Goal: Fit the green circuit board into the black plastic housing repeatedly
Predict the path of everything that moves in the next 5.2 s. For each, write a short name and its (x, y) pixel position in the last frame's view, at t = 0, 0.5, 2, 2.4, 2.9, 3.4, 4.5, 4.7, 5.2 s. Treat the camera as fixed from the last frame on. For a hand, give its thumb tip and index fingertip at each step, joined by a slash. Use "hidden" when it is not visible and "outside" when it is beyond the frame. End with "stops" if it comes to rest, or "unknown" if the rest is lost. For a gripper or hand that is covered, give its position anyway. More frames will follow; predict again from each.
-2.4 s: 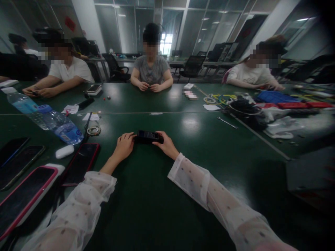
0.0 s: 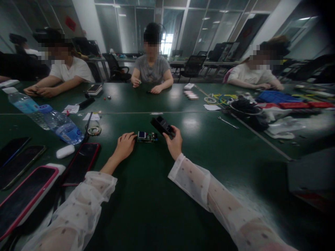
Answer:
black plastic housing: (163, 127) (150, 132) (151, 137) (153, 135) (151, 136) (152, 135) (170, 128) stops
right hand: (164, 134)/(170, 126) (156, 139)/(157, 128) (154, 143)/(157, 131) (156, 142)/(157, 131) (155, 142)/(156, 131) (154, 141)/(156, 131) (172, 134)/(178, 129) (171, 135)/(177, 130) (171, 135)/(181, 128)

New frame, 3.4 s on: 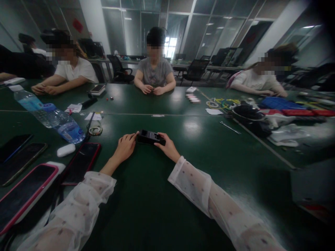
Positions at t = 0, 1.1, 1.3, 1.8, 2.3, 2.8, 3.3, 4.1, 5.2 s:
black plastic housing: (152, 137) (171, 131) (171, 132) (171, 133) (171, 133) (171, 133) (171, 133) (164, 132) (149, 138)
left hand: (134, 142)/(138, 133) (134, 142)/(137, 137) (134, 142)/(137, 137) (134, 142)/(137, 137) (134, 142)/(137, 137) (134, 142)/(137, 133) (135, 142)/(132, 128) (134, 142)/(137, 138) (134, 142)/(136, 131)
right hand: (155, 144)/(157, 133) (172, 137)/(179, 132) (171, 138)/(178, 133) (171, 138)/(182, 131) (171, 138)/(179, 132) (171, 136)/(182, 129) (170, 137)/(179, 130) (166, 138)/(172, 129) (154, 144)/(155, 132)

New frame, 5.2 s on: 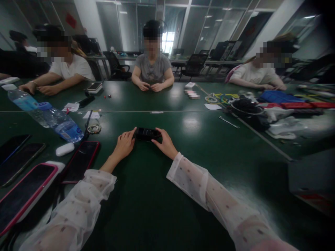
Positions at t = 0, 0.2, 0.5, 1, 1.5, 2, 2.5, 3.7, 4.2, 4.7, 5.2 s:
black plastic housing: (149, 135) (148, 136) (149, 135) (150, 135) (150, 135) (150, 135) (149, 135) (169, 126) (172, 130) stops
left hand: (134, 139)/(136, 128) (134, 139)/(137, 131) (134, 139)/(136, 132) (134, 139)/(136, 135) (134, 139)/(137, 133) (134, 139)/(137, 130) (134, 139)/(137, 132) stops
right hand: (153, 140)/(155, 129) (153, 142)/(154, 131) (153, 142)/(155, 131) (153, 142)/(156, 131) (153, 141)/(156, 131) (153, 141)/(156, 130) (153, 141)/(155, 129) (172, 134)/(178, 126) (171, 136)/(183, 126) (172, 136)/(183, 127) (172, 137)/(180, 129)

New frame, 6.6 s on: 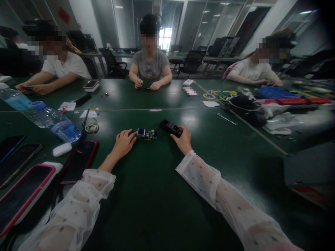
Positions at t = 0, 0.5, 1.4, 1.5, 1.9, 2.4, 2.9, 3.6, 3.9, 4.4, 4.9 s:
black plastic housing: (171, 128) (171, 128) (154, 128) (152, 129) (150, 130) (149, 132) (150, 133) stops
left hand: (135, 138)/(137, 133) (135, 138)/(137, 133) (132, 136)/(136, 126) (131, 136)/(135, 126) (131, 137)/(137, 127) (130, 137)/(137, 129) (131, 137)/(137, 130) (131, 138)/(137, 130) (131, 138)/(138, 131) (131, 138)/(136, 132) (132, 139)/(137, 135)
right hand: (172, 133)/(179, 127) (172, 133)/(178, 127) (161, 135)/(165, 124) (157, 136)/(161, 124) (156, 137)/(157, 125) (155, 138)/(156, 126) (154, 139)/(156, 127) (154, 141)/(156, 130) (153, 142)/(156, 132) stops

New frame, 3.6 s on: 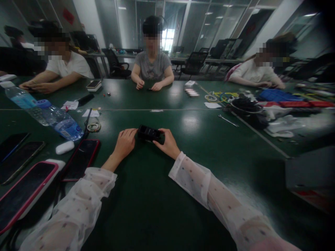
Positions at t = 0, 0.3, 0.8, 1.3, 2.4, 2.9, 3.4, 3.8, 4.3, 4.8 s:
black plastic housing: (151, 135) (151, 135) (150, 136) (150, 136) (151, 135) (152, 134) (159, 127) (172, 129) (170, 130) (169, 132)
right hand: (155, 141)/(158, 130) (155, 142)/(157, 132) (152, 145)/(157, 128) (153, 144)/(156, 131) (154, 142)/(156, 132) (155, 140)/(157, 131) (162, 135)/(166, 126) (173, 134)/(179, 129) (170, 135)/(178, 128) (182, 130)/(182, 126)

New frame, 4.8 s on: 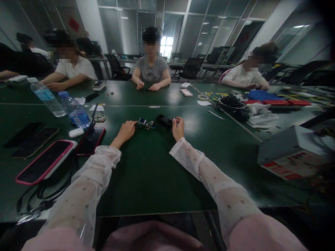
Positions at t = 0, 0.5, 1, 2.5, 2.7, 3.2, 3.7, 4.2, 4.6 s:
black plastic housing: (164, 122) (164, 122) (165, 122) (162, 114) (152, 117) (150, 119) (149, 121) (147, 124) (149, 124)
right hand: (174, 119)/(176, 117) (173, 120)/(172, 116) (173, 121)/(176, 116) (165, 121)/(170, 114) (155, 123)/(160, 115) (153, 125)/(157, 116) (152, 126)/(155, 117) (150, 131)/(153, 120) (152, 129)/(155, 121)

